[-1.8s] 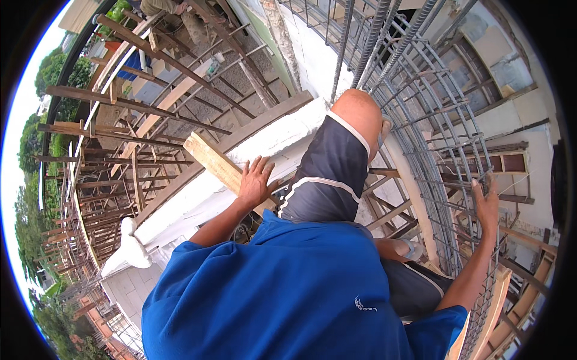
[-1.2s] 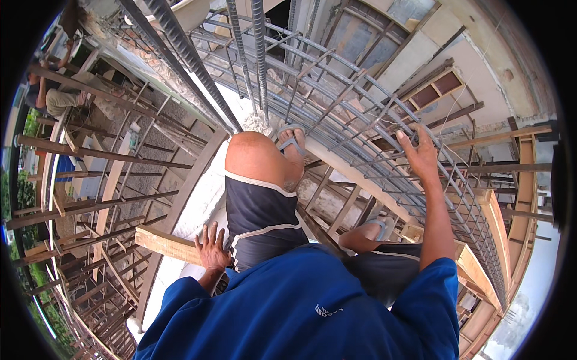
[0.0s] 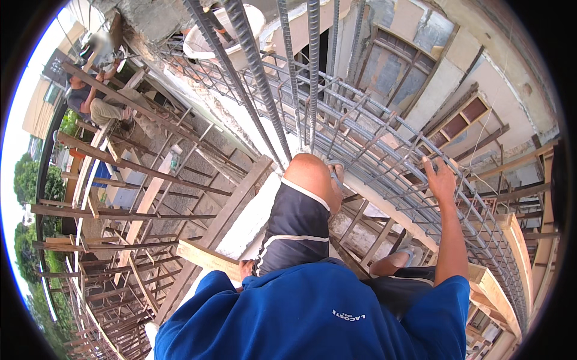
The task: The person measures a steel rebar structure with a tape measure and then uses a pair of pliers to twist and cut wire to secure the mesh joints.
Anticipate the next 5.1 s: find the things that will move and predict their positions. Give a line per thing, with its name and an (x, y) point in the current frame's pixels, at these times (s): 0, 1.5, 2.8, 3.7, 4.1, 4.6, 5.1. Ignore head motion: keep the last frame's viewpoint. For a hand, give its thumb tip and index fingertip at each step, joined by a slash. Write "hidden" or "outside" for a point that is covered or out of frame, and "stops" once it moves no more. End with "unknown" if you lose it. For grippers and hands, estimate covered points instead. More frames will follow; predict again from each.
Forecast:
left hand: (258, 268)/(256, 260) (246, 245)/(249, 233) (249, 256)/(246, 252) (268, 258)/(266, 252) (267, 248)/(263, 247) (248, 229)/(248, 226) (210, 192)/(214, 192)
right hand: (424, 160)/(434, 160) (422, 157)/(429, 159) (417, 156)/(428, 161) (434, 151)/(436, 153) (437, 144)/(446, 142) (441, 143)/(446, 143) (446, 146)/(451, 146)

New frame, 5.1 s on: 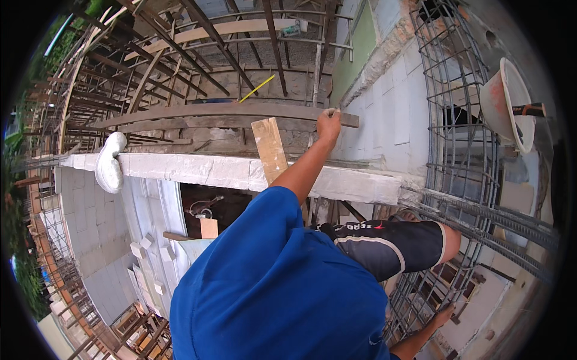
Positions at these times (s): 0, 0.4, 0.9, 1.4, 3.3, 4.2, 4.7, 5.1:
pink and teal tape measure with yellow blade: (256, 88) (256, 88) (256, 88) (256, 88) hidden (478, 347) (445, 299) (450, 298)
left hand: (341, 112)/(340, 114) (330, 107)/(321, 109) (338, 110)/(315, 103) (355, 104)/(331, 87) unknown
right hand: (454, 305)/(452, 305) (451, 307)/(448, 309) (451, 311)/(447, 313) (450, 314)/(447, 315) (449, 306)/(449, 307) (494, 355)/(494, 332) unknown

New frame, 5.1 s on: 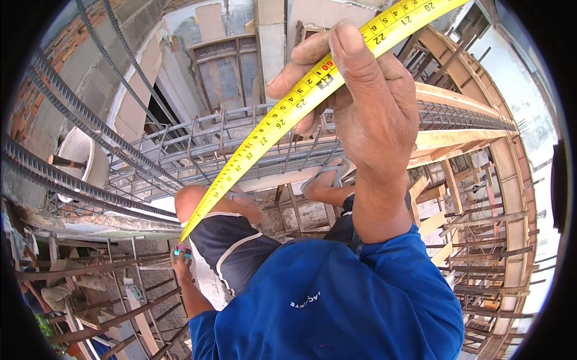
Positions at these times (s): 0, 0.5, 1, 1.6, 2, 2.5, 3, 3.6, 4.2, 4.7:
pink and teal tape measure with yellow blade: (270, 130) (271, 191) (316, 158) (261, 184) (257, 208) (350, 166) (322, 114) (313, 138) (265, 134) (256, 135)
left hand: (183, 249)/(174, 246) (165, 276)/(143, 265) (235, 184)/(221, 168) (208, 219)/(195, 207) (203, 236)/(190, 222) (339, 202)/(334, 200) (333, 178)/(334, 176) (265, 125)/(280, 128) (207, 136)/(222, 144) (205, 143)/(218, 144)
right hand: (357, 28)/(295, 55) (328, 143)/(311, 155) (391, 139)/(376, 140) (354, 140)/(340, 143) (349, 172)/(337, 176) (371, 129)/(362, 136) (338, 181)/(329, 170) (386, 148)/(393, 157) (346, 123)/(350, 125) (329, 123)/(335, 121)

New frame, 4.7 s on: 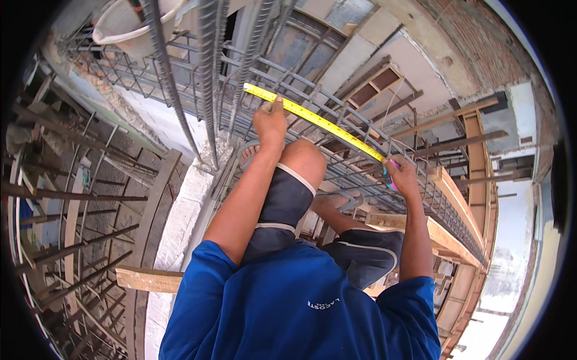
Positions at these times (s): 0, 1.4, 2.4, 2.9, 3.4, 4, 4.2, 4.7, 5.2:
pink and teal tape measure with yellow blade: (329, 127) (391, 181) (391, 181) (403, 176) (413, 194) (383, 223) (384, 215) (328, 198) (263, 221)
left hand: (278, 97)/(286, 107) (220, 86)/(221, 92) (227, 84)/(227, 90) (236, 75)/(236, 80) (356, 106)/(357, 105) (389, 205)/(387, 207) (386, 197)/(387, 207) (333, 175)/(337, 187) (267, 224)/(262, 191)
right hand: (386, 163)/(388, 164) (440, 214)/(443, 215) (439, 216)/(441, 216) (443, 216)/(444, 217) (430, 235)/(433, 232) (397, 212)/(390, 204) (396, 212)/(397, 202) (438, 220)/(443, 222) (432, 212)/(435, 221)

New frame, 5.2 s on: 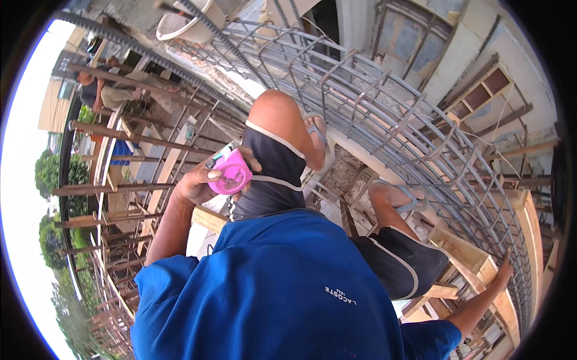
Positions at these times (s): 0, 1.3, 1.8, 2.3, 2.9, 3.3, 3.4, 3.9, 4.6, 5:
pink and teal tape measure with yellow blade: (230, 173) (208, 246) hidden hidden (161, 213) (339, 164) (389, 169) (396, 230) (386, 124) (385, 120)
left hand: (215, 171)/(250, 151) (216, 248)/(203, 240) (219, 183)/(209, 177) (206, 179)/(210, 181) (137, 200)/(170, 196) (327, 167)/(350, 136) (385, 169)/(401, 143) (393, 211)/(402, 212) (336, 85)/(345, 83) (345, 87)/(352, 95)
right hand: (508, 249)/(509, 263) (512, 254)/(516, 248) (502, 245)/(508, 257) (505, 243)/(511, 259) (508, 235)/(513, 252) (513, 219)/(522, 211) (461, 215)/(486, 188) (383, 234)/(413, 203) (459, 221)/(467, 201) (453, 208)/(460, 186)

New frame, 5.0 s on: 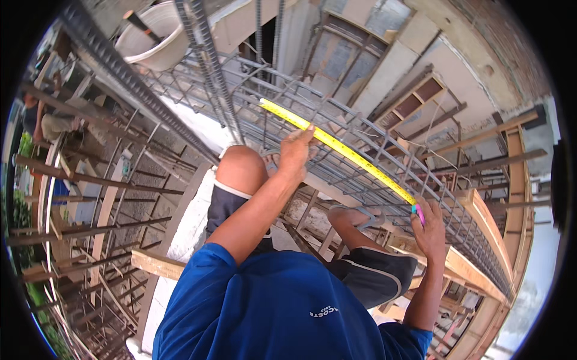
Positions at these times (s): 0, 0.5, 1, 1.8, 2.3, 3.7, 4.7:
pink and teal tape measure with yellow blade: (352, 155) (409, 187) (410, 194) (417, 196) (415, 196) (356, 156) (366, 161)
left hand: (311, 125)/(316, 132) (280, 120)/(283, 123) (269, 120)/(272, 122) (268, 120)/(272, 122) (277, 121)/(280, 122) (302, 127)/(313, 130) (302, 131)/(313, 131)
right hand: (417, 216)/(420, 198) (471, 241)/(476, 227) (470, 242)/(474, 236) (471, 240)/(473, 234) (469, 244)/(474, 237) (475, 235)/(476, 235) (476, 231)/(478, 230)

